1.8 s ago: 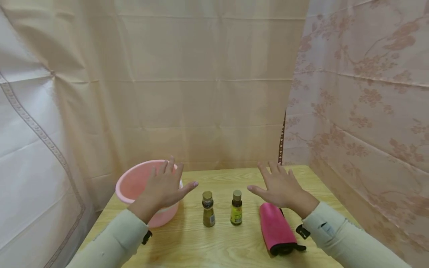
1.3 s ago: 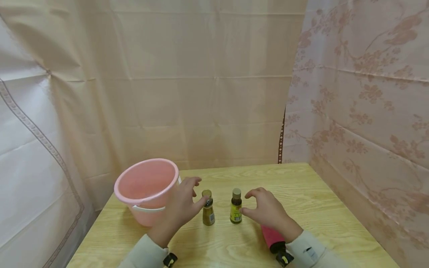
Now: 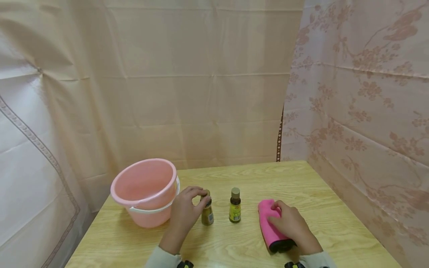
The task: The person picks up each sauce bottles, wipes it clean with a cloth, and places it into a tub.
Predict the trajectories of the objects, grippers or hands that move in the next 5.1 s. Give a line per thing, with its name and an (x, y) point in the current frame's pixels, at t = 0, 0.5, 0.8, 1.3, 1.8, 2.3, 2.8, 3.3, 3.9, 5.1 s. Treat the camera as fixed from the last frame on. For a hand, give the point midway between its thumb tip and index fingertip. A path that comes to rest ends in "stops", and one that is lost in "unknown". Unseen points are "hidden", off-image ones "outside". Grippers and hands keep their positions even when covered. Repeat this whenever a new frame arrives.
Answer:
brown sauce bottle with gold cap: (208, 208) (208, 208) (208, 208) (208, 210) (208, 211) (208, 211) (210, 212) (210, 212) (211, 214) (213, 216)
dark sauce bottle with yellow label: (235, 206) (235, 206) (235, 206) (235, 206) (234, 204) (233, 199) (232, 194) stops
pink cloth with black trim: (273, 226) (271, 226) (270, 225) (257, 237) (246, 237) (243, 232) (242, 226) (245, 225) (243, 223) (231, 221)
left hand: (209, 195) (209, 196) (209, 197) (209, 198) (209, 199) (209, 199) (211, 200) (212, 200) (214, 201) (215, 202)
right hand: (270, 213) (268, 213) (266, 211) (253, 224) (243, 224) (241, 218) (240, 212) (245, 212) (244, 210) (227, 209)

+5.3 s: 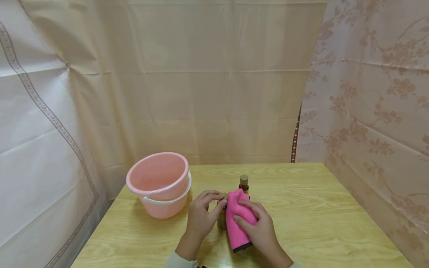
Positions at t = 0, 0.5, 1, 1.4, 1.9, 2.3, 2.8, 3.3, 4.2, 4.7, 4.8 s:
pink cloth with black trim: (241, 220) (241, 226) (242, 229) (244, 233) (243, 232) (243, 229) (244, 223) (245, 220) (243, 224) (244, 228) (244, 229)
right hand: (237, 208) (237, 213) (237, 215) (237, 218) (237, 217) (238, 215) (241, 211) (242, 209) (240, 213) stops

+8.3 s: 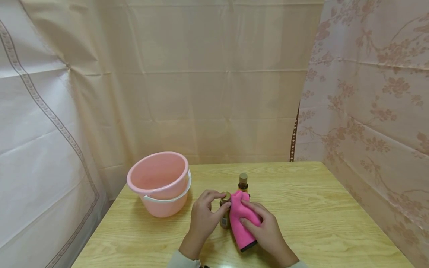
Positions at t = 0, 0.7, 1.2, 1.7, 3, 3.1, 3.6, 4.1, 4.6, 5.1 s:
pink cloth with black trim: (244, 220) (244, 227) (244, 230) (245, 229) (245, 218) (245, 218) (245, 219) (244, 221) (244, 225) (245, 227)

